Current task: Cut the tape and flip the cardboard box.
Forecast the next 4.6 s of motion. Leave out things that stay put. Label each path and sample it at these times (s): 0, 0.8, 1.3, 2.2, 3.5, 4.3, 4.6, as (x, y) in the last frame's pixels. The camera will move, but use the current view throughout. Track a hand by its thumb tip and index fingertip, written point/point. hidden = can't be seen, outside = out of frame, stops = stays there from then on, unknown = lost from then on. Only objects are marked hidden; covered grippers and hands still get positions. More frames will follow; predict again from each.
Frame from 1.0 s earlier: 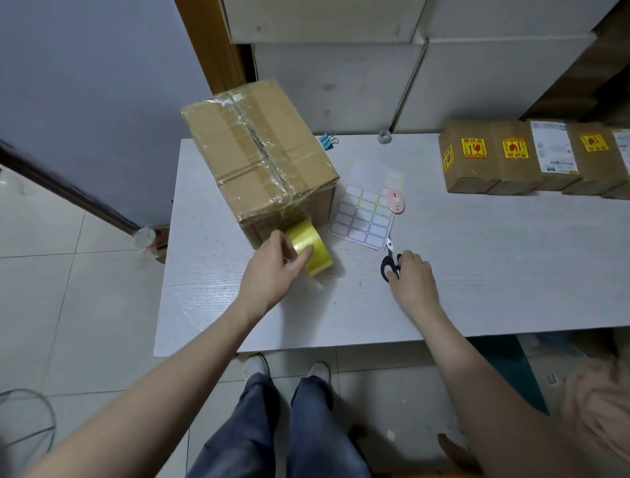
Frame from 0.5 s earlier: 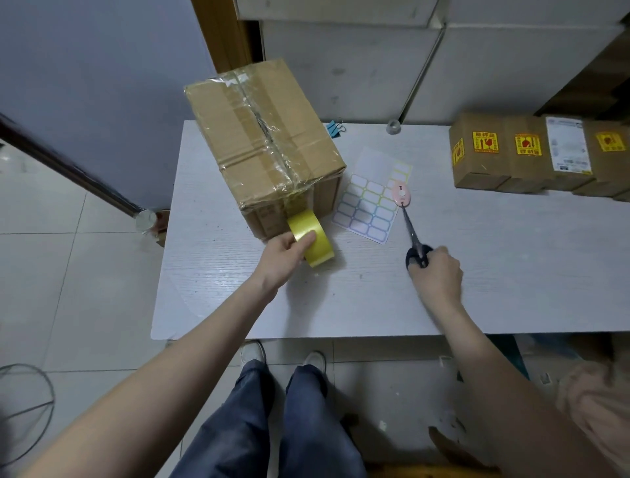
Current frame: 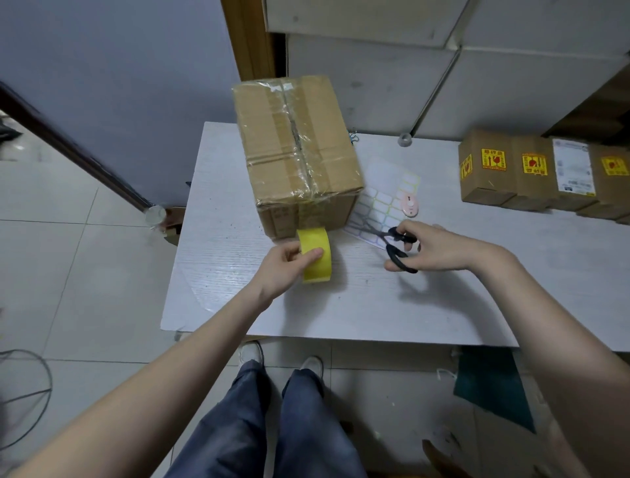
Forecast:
large taped cardboard box: (299, 153) (305, 153) (305, 153) (305, 153) (305, 153) (309, 141) (309, 142)
yellowish packing tape roll: (315, 254) (310, 258) (302, 262) (268, 238) (248, 256) stops
black-handled scissors: (386, 239) (343, 234) (344, 236) (339, 280) (332, 269) stops
left hand: (320, 248)/(316, 259) (314, 248)/(317, 251) (308, 249)/(310, 255) (273, 220)/(275, 227) (270, 196)/(255, 173) (296, 199)/(304, 158) (308, 205)/(301, 163)
right hand: (383, 265)/(396, 246) (345, 255)/(370, 240) (339, 254)/(364, 242) (338, 295)/(358, 290) (316, 201)/(325, 153) (319, 207)/(321, 168) (328, 212)/(320, 165)

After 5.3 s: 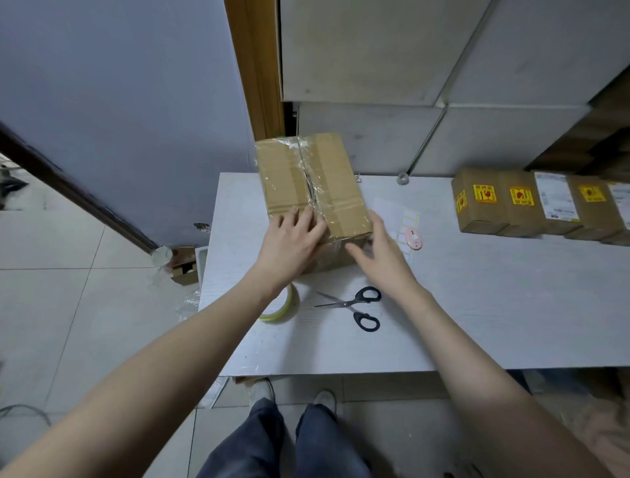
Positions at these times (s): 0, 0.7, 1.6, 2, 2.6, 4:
large taped cardboard box: (315, 197) (316, 208) (316, 172) (316, 186) (343, 164) (315, 196)
left hand: (313, 248)/(306, 225) (293, 159)/(269, 169) (240, 150)/(281, 166) (264, 169)/(283, 184) (261, 173)/(252, 184) (310, 165)/(300, 136)
right hand: (348, 244)/(367, 208) (353, 197)/(357, 189) (365, 183)/(385, 179) (351, 173)/(392, 183) (345, 178)/(359, 152) (327, 171)/(341, 139)

